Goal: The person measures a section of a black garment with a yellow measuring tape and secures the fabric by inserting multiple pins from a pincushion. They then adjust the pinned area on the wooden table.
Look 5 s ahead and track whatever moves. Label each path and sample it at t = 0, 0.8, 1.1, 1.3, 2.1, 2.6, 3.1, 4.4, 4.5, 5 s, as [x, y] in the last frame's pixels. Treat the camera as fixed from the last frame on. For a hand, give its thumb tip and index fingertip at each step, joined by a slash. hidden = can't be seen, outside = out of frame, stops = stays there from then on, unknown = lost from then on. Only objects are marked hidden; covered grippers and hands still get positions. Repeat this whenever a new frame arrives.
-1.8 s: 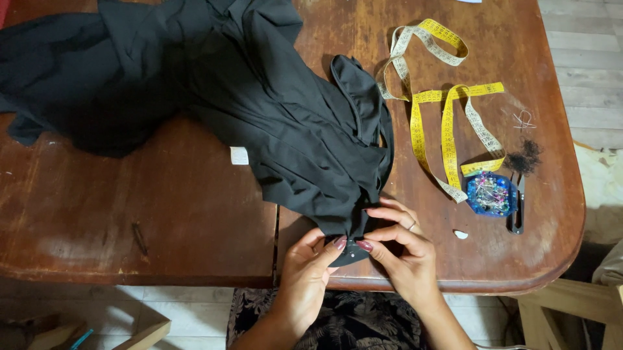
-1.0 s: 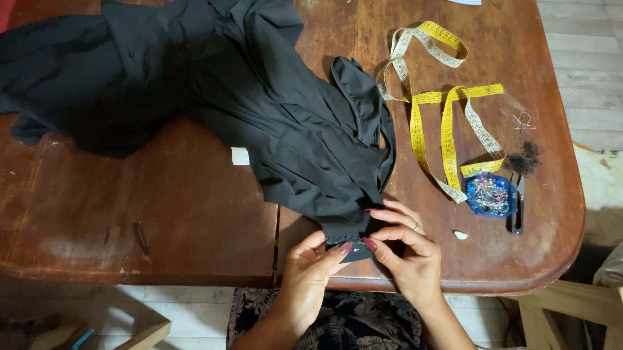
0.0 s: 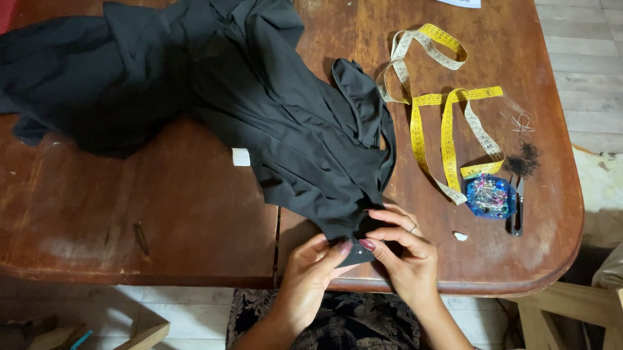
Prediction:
left hand: [347, 245]/[356, 231] [343, 242]/[352, 248] [342, 242]/[348, 252] [342, 242]/[347, 251] [341, 240]/[354, 240] [343, 240]/[354, 240] [343, 241]/[351, 237] [346, 241]/[356, 244] [346, 242]/[353, 246] [344, 240]/[349, 249]

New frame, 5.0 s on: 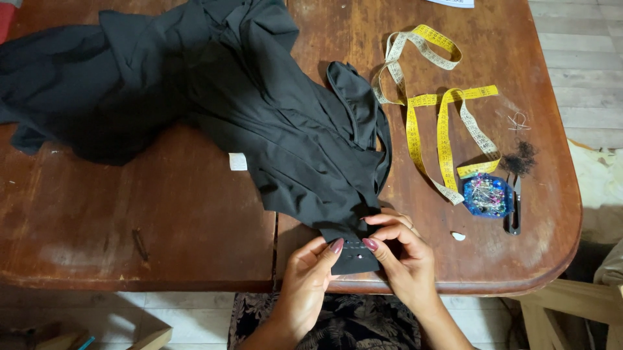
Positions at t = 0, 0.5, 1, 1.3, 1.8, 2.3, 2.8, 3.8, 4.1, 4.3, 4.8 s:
left hand: [341, 243]/[347, 251] [341, 243]/[350, 247] [339, 242]/[341, 254] [339, 243]/[344, 251] [341, 244]/[351, 244] [341, 246]/[352, 243] [332, 243]/[341, 244] [343, 252]/[350, 235] [344, 251]/[342, 248] [342, 246]/[329, 262] [346, 257]/[349, 232]
right hand: [369, 240]/[370, 242] [369, 239]/[369, 241] [368, 240]/[368, 243] [368, 240]/[370, 244] [364, 242]/[366, 247] [360, 246]/[363, 248] [395, 234]/[390, 220] [398, 228]/[384, 212] [379, 249]/[379, 220] [377, 248]/[379, 222] [375, 262]/[374, 227]

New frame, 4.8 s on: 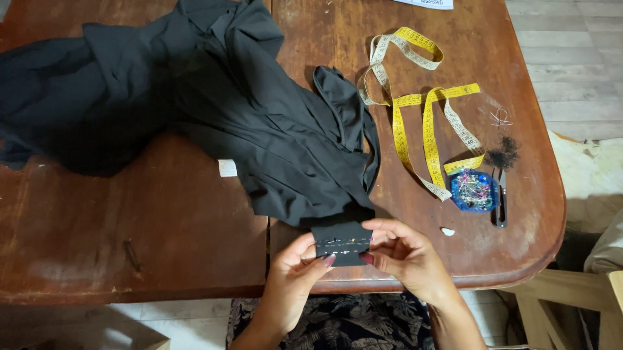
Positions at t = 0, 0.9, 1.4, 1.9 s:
left hand: [336, 258]/[339, 233] [332, 236]/[350, 233] [346, 226]/[364, 220] [337, 270]/[351, 270]
right hand: [366, 262]/[364, 227] [369, 259]/[364, 219] [389, 229]/[387, 194] [365, 252]/[357, 232]

